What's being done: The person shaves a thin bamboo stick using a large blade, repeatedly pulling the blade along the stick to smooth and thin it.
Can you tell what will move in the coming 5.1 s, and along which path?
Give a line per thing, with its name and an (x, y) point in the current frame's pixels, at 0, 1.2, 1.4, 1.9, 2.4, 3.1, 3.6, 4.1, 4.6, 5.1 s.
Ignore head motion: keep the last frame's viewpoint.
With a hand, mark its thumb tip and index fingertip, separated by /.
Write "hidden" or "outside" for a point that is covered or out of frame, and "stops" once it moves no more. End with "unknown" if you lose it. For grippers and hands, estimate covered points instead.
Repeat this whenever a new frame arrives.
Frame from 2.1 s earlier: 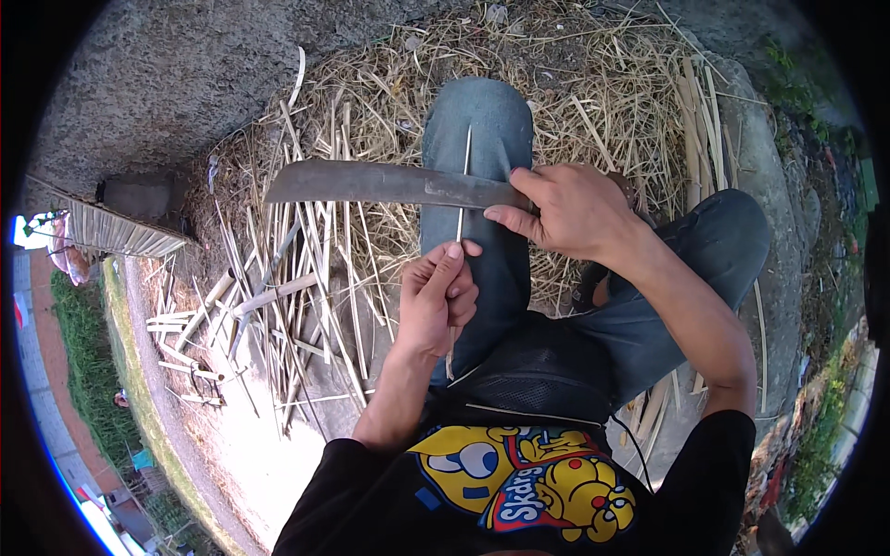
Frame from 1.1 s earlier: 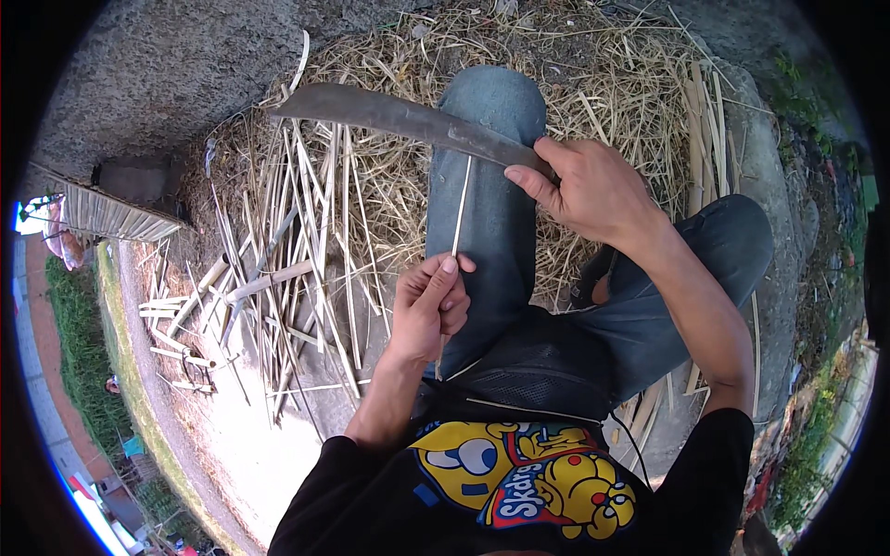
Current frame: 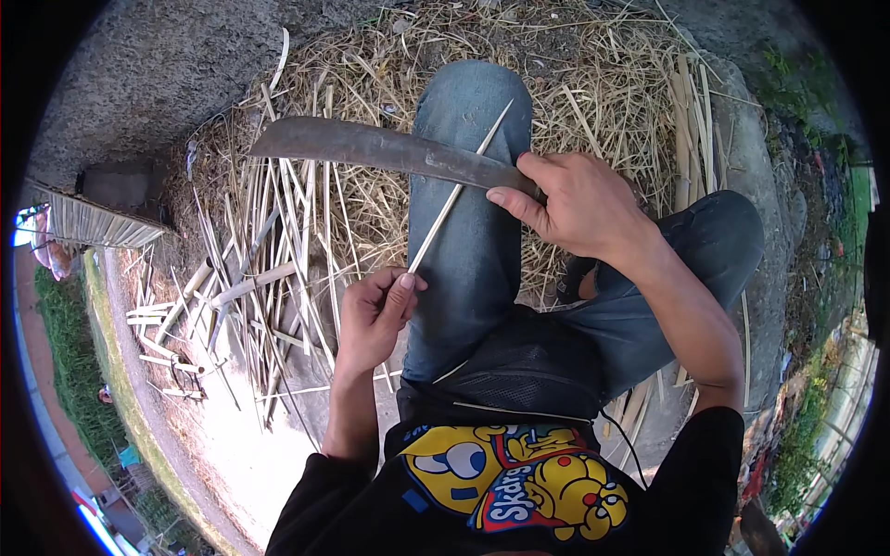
large machete: (420, 156) (413, 142) (424, 109) (428, 114) (442, 63) (414, 150) (410, 207) (423, 126) (408, 204) (501, 52)
thin bamboo stick: (445, 213) (456, 181) (460, 175) (468, 179) (472, 169) (467, 182) (467, 177) (462, 184) (455, 174) (443, 166)
left hand: (414, 271)/(424, 283) (440, 240)/(454, 256) (443, 243)/(458, 257) (448, 240)/(459, 253) (447, 243)/(456, 254) (447, 238)/(448, 231) (444, 238)/(443, 229) (433, 249)/(431, 238) (427, 246)/(426, 239) (420, 242)/(421, 239)
right hand: (491, 198)/(537, 186) (486, 196)/(529, 172) (493, 176)/(538, 157) (496, 174)/(540, 154) (540, 145)/(581, 137) (489, 201)/(535, 181) (483, 224)/(522, 193) (510, 183)/(547, 168) (477, 232)/(521, 209) (535, 130)/(570, 139)

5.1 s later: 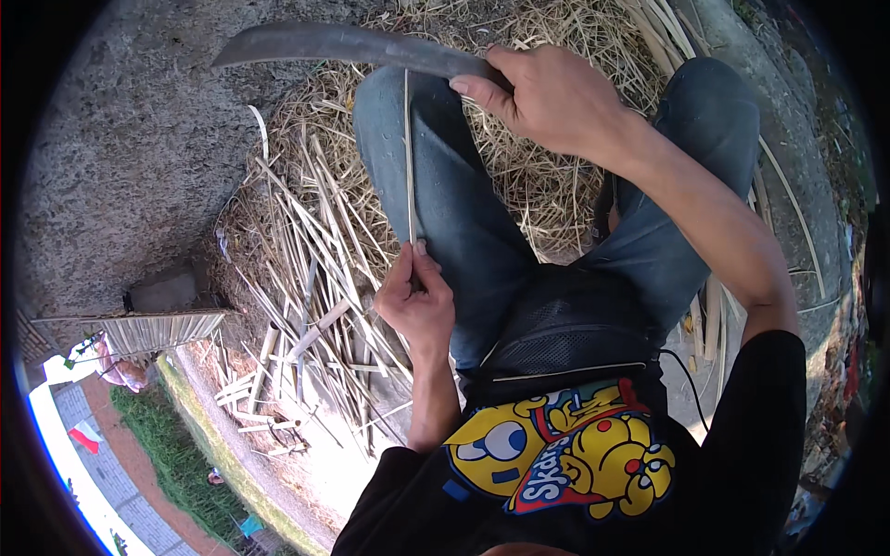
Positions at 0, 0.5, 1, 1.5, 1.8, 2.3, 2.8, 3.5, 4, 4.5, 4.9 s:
large machete: (392, 50) (406, 137) (429, 129) (414, 205) (403, 153) (395, 196) (393, 179) (382, 137) (400, 200) (390, 107) (394, 155)
thin bamboo stick: (409, 167) (399, 177) (414, 173) (430, 172) (428, 180) (428, 165) (423, 159) (414, 171) (411, 170) (415, 175) (421, 182)
left hand: (415, 241)/(418, 238) (402, 241)/(398, 238) (401, 235)/(411, 237) (416, 242)/(424, 243) (417, 242)/(428, 242) (415, 244)/(427, 246) (409, 241)/(424, 244) (400, 243)/(419, 247) (402, 243)/(420, 249) (407, 250)/(425, 252) (408, 242)/(430, 249)
right hand: (454, 100)/(505, 89) (474, 183)/(518, 157) (524, 170)/(529, 148) (471, 220)/(521, 186) (467, 174)/(519, 143) (453, 211)/(499, 169) (455, 203)/(498, 157) (463, 162)/(511, 127) (459, 206)/(502, 160) (458, 135)/(510, 105) (467, 179)/(513, 144)

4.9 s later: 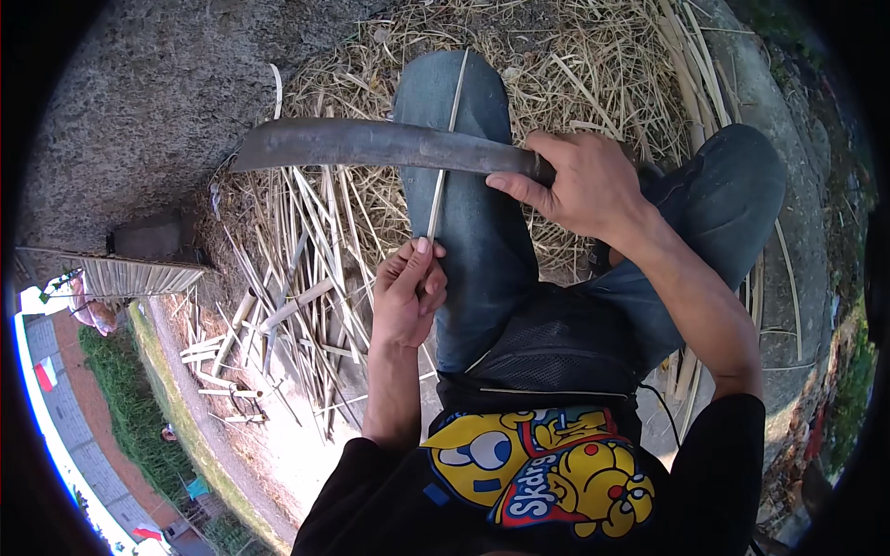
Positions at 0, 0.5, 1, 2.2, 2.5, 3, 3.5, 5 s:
large machete: (421, 146) (425, 135) (422, 194) (430, 103) (419, 122) (449, 55) (505, 8) hidden
thin bamboo stick: (441, 178) (446, 177) (453, 165) (443, 177) (440, 175) (443, 177) (447, 162) (546, 28)
left hand: (417, 237)/(437, 247) (426, 242)/(443, 252) (429, 241)/(446, 251) (428, 253)/(417, 271) (421, 255)/(410, 271) (428, 259)/(416, 280) (418, 240)/(447, 254) (497, 142)/(525, 154)
right hand: (494, 185)/(541, 158) (492, 178)/(543, 160) (487, 210)/(534, 176) (491, 167)/(541, 154) (479, 187)/(532, 164) (512, 106)/(561, 121) (563, 76)/(578, 118) outside

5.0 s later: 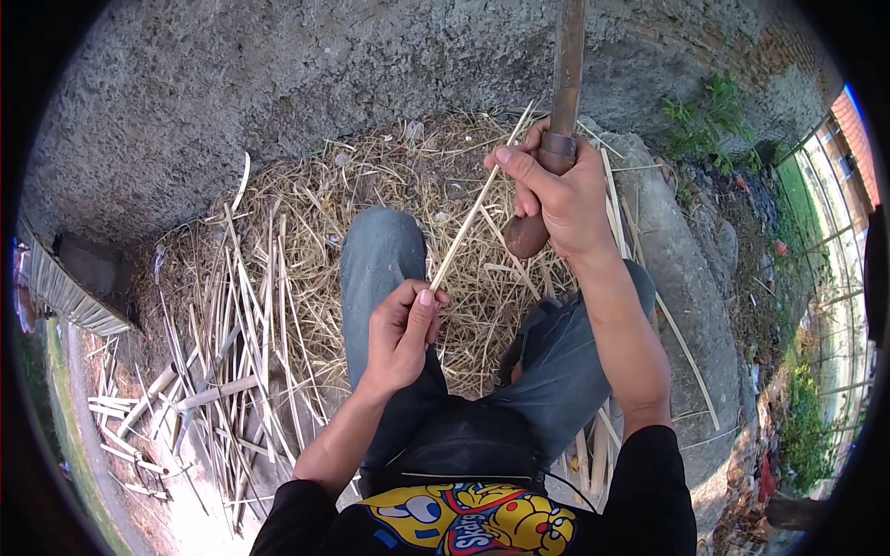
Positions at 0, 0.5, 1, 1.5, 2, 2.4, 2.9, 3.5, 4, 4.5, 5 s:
large machete: (569, 56) (496, 26) (519, 101) (430, 166) (509, 108) (495, 115) (484, 136) (475, 128) (478, 136) (443, 171) (577, 107)
thin bamboo stick: (473, 213) (504, 90) (466, 175) (462, 167) (469, 188) (463, 184) (468, 189) (456, 166) (462, 180) (472, 171) (460, 170)
left hand: (427, 287)/(445, 297) (461, 143)/(471, 161) (427, 209)/(428, 220) (418, 211)/(424, 220) (426, 224)/(435, 245) (424, 219)/(433, 239) (427, 223)/(435, 241) (413, 210)/(417, 233) (417, 220)/(400, 241) (427, 218)/(408, 241) (428, 221)/(418, 245)
right hand: (504, 145)/(522, 143) (523, 132)/(527, 157) (548, 158)/(567, 178) (480, 207)/(503, 211) (543, 161)/(560, 184) (537, 173)/(558, 191) (517, 188)/(541, 200) (530, 186)/(549, 188) (514, 193)/(540, 207) (493, 214)/(521, 216) (569, 158)/(573, 189)

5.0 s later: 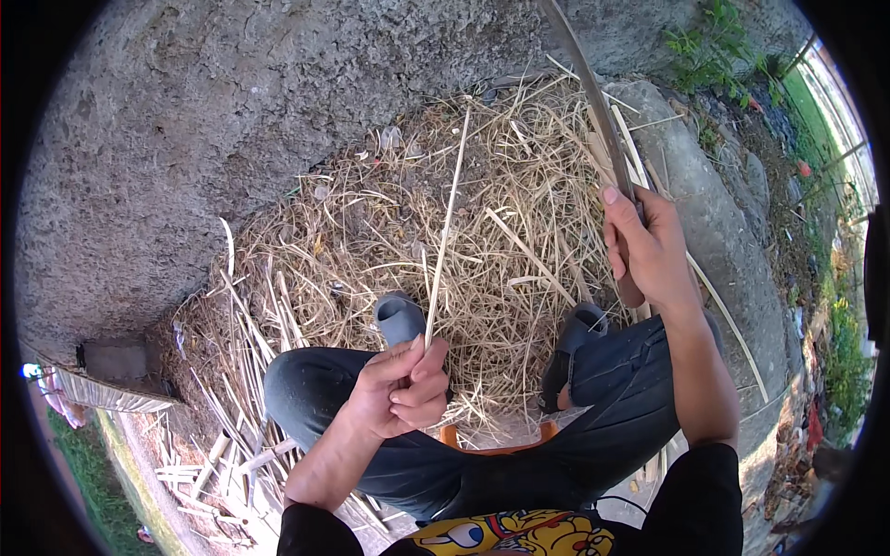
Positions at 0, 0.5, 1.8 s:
large machete: (595, 97) (509, 183) (414, 303)
thin bamboo stick: (444, 243) (488, 249) (445, 283)
left hand: (417, 333)/(413, 371) (481, 319)/(504, 337) (443, 310)/(449, 312)
right hand: (597, 189)/(605, 222) (483, 306)/(508, 293) (485, 342)/(516, 315)

